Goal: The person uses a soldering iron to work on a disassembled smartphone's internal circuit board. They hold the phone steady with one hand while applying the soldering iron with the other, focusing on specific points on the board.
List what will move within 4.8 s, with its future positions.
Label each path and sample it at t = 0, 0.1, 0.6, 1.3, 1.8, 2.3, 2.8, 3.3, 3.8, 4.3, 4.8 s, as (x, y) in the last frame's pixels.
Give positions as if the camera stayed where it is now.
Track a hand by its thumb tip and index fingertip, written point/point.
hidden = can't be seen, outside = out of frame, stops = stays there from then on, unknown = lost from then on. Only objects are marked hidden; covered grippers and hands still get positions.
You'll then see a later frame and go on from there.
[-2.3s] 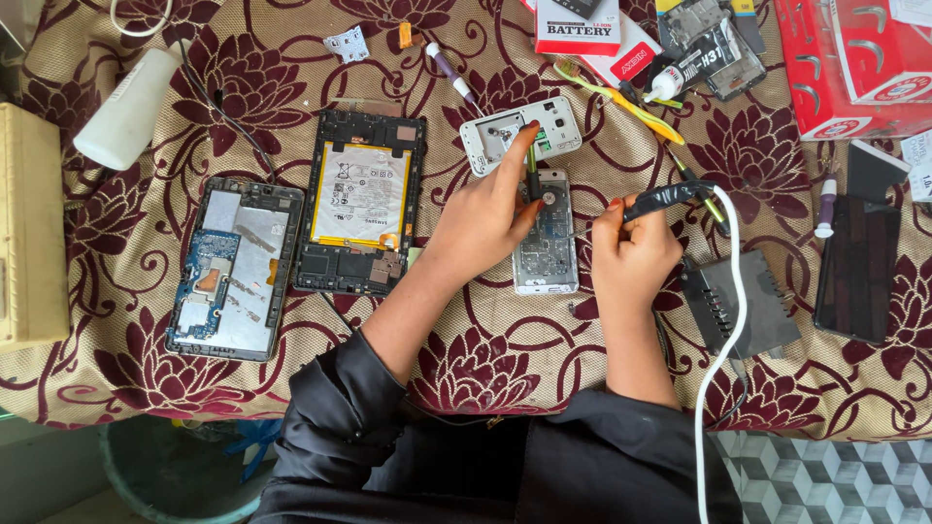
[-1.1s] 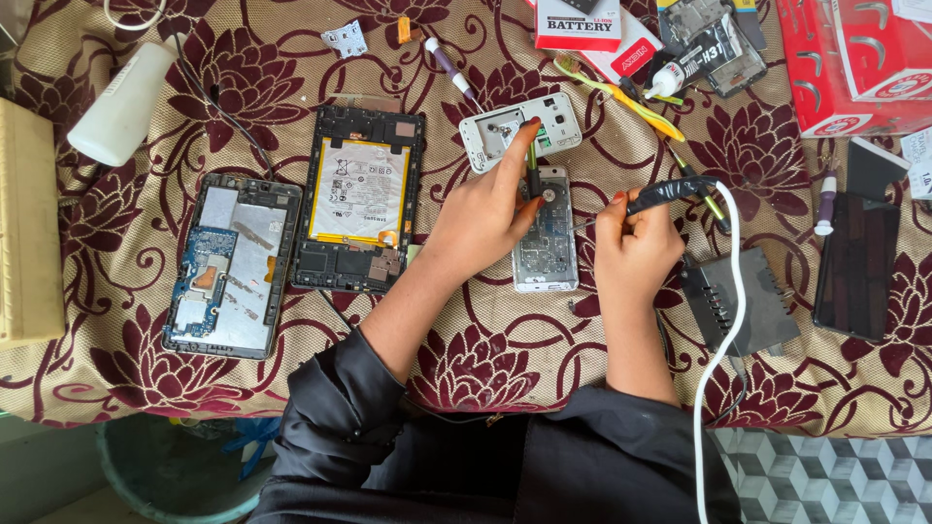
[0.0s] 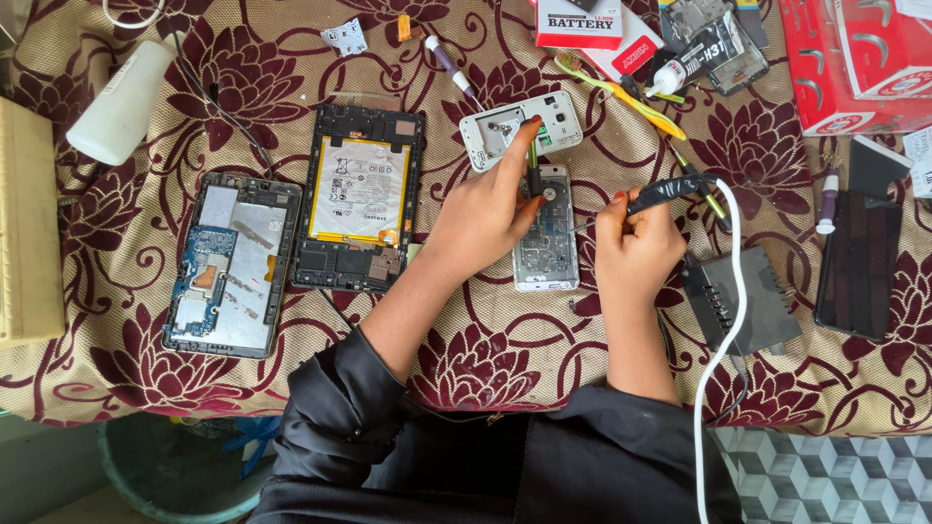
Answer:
black soldering iron with white cord: (651, 195) (651, 195) (651, 195) (650, 194) (650, 195) (650, 195) (659, 186) (668, 180) (658, 177) (654, 181) (652, 182)
right hand: (620, 196)/(625, 200) (619, 196)/(624, 200) (619, 196)/(624, 200) (620, 196)/(623, 201) (619, 196)/(623, 202) (619, 196)/(623, 204) (627, 191)/(627, 196) (636, 184)/(640, 196) (626, 187)/(627, 191) (620, 188)/(621, 192) (617, 193)/(617, 196)

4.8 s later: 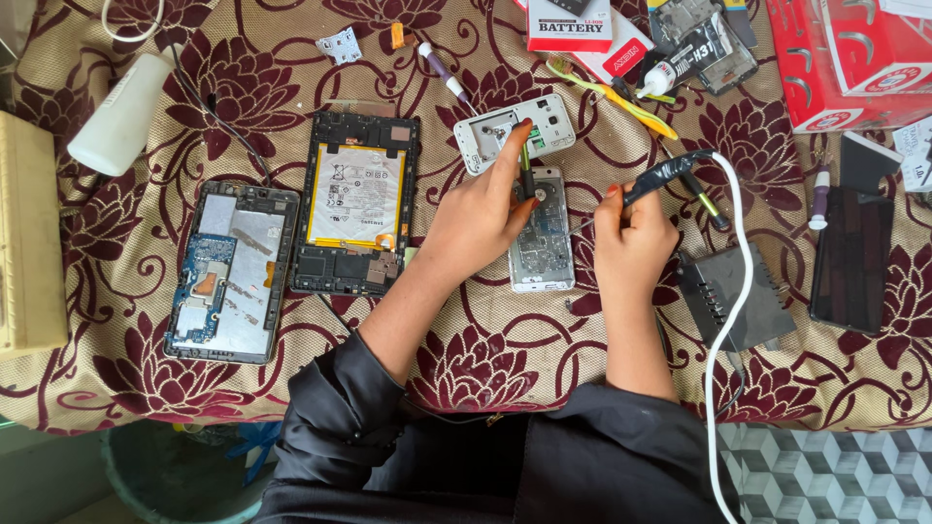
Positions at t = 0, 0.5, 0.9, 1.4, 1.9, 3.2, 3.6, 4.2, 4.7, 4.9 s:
black soldering iron with white cord: (647, 182) (641, 185) (642, 198) (647, 210) (650, 234) (637, 248) stops
green and black precision screwdriver: (527, 175) (523, 174) (522, 185) (527, 191) (518, 176) (495, 193) (495, 192) stops
left hand: (529, 206)/(520, 122) (528, 209)/(516, 125) (527, 214)/(512, 132) (528, 222)/(519, 144) (526, 206)/(497, 128) (520, 201)/(489, 169) (520, 200)/(490, 167) stops
right hand: (613, 193)/(612, 196) (605, 197)/(607, 200) (605, 209)/(608, 209) (612, 214)/(616, 214) (621, 214)/(627, 215) (607, 213)/(613, 215) (606, 219)/(608, 220) (604, 220)/(603, 225) (608, 219)/(607, 223) (608, 216)/(608, 220)

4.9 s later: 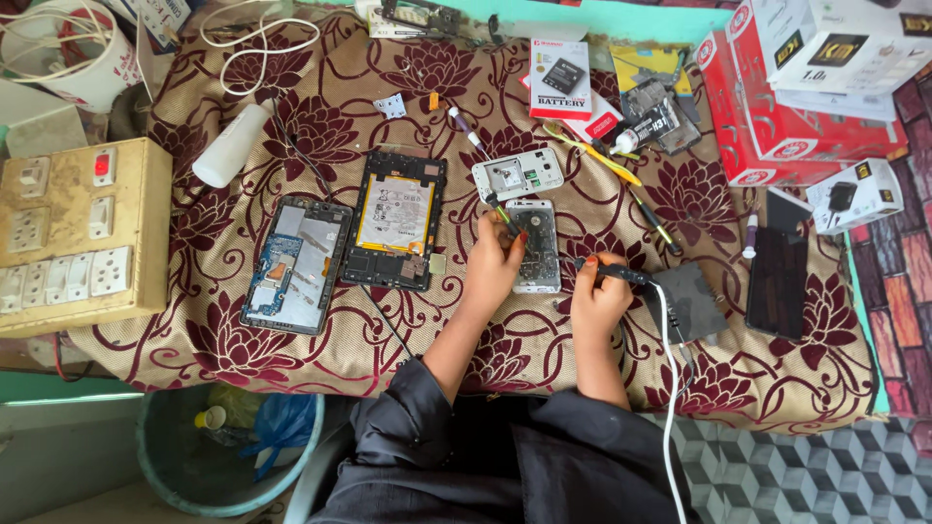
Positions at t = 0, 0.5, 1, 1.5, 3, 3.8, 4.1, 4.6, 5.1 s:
black soldering iron with white cord: (612, 271) (609, 267) (600, 266) (592, 291) (550, 312) (569, 315) (562, 313) (545, 317) (548, 314)
left hand: (526, 229)/(503, 201) (526, 227)/(501, 198) (520, 225)/(498, 196) (517, 219)/(494, 192) (518, 219)/(492, 188) (517, 223)/(492, 192) (517, 225)/(492, 193) (519, 226)/(495, 192) (513, 224)/(469, 180)
right hand: (592, 244)/(591, 247) (584, 242)/(586, 245) (575, 243)/(580, 243) (568, 264)/(574, 259) (539, 282)/(550, 283) (549, 284)/(560, 284) (545, 288)/(557, 284) (536, 288)/(551, 289) (539, 290)/(551, 289)

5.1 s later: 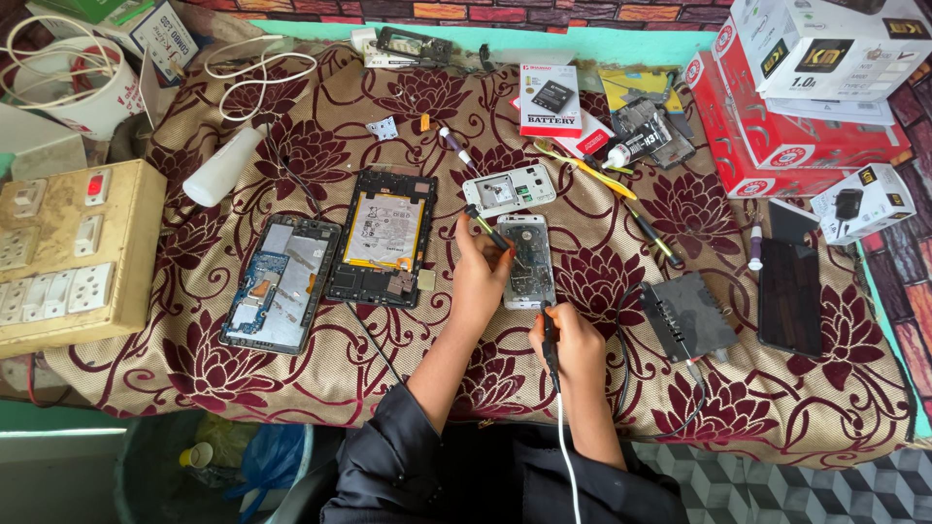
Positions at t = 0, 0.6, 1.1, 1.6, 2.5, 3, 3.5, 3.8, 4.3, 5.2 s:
black soldering iron with white cord: (549, 339) (560, 338) (568, 342) (582, 338) (571, 325) (574, 336) (570, 337) (562, 334) (549, 335) (584, 321)
green and black precision screwdriver: (491, 233) (488, 233) (493, 234) (501, 235) (463, 266) (463, 266) (463, 266) (463, 266) (464, 260) (471, 261)
left hand: (510, 246)/(464, 202) (508, 248)/(448, 197) (512, 249)/(456, 197) (519, 244)/(468, 196) (539, 387)/(563, 372) unknown
right hand: (539, 314)/(551, 312) (543, 313)/(557, 310) (550, 318)/(566, 315) (565, 315)/(579, 311) (557, 314)/(572, 311) (558, 313)/(572, 308) (553, 315)/(568, 309) (547, 313)/(563, 308) (533, 314)/(548, 307) (564, 309)/(572, 295)

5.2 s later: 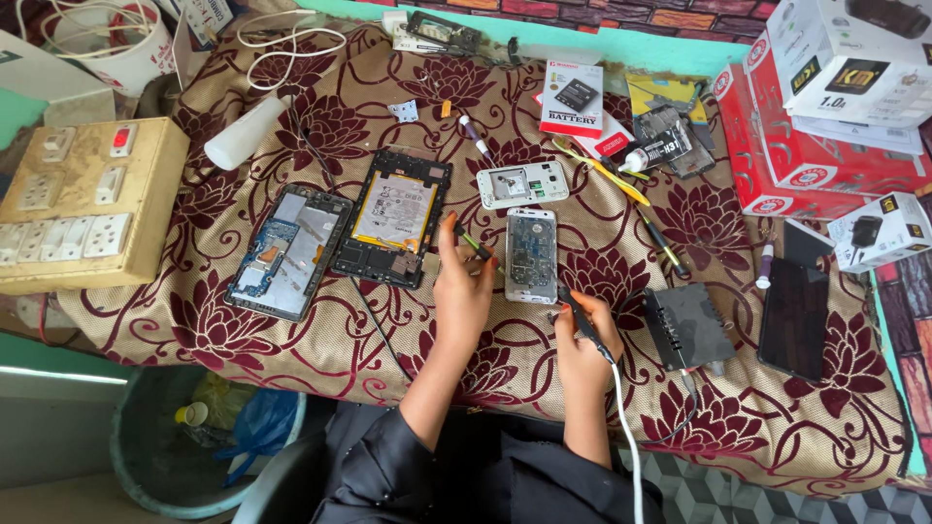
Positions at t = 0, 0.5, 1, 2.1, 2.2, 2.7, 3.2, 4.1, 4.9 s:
black soldering iron with white cord: (584, 323) (583, 330) (582, 331) (576, 336) (576, 336) (581, 335) (576, 336) stops
green and black precision screwdriver: (476, 247) (483, 251) (484, 251) (495, 255) stops
left hand: (489, 261)/(447, 217) (501, 271)/(461, 236) (501, 275)/(466, 241) (507, 277)/(483, 241) (506, 277)/(484, 241) (508, 276)/(485, 240) (507, 277)/(479, 240) (512, 278)/(484, 239) (510, 278)/(471, 244)

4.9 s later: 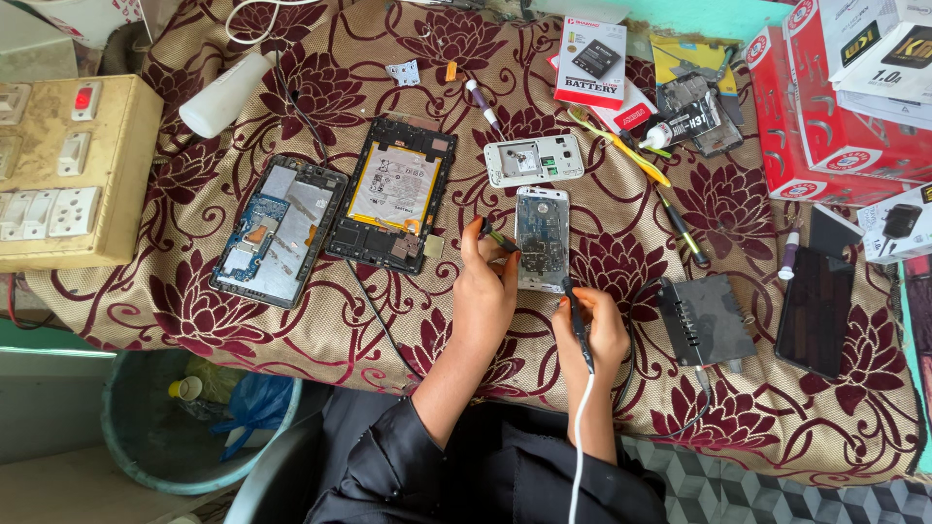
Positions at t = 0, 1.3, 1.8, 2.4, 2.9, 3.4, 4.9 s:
black soldering iron with white cord: (577, 322) (569, 326) (581, 324) (576, 325) (570, 326) (574, 326) (597, 325)

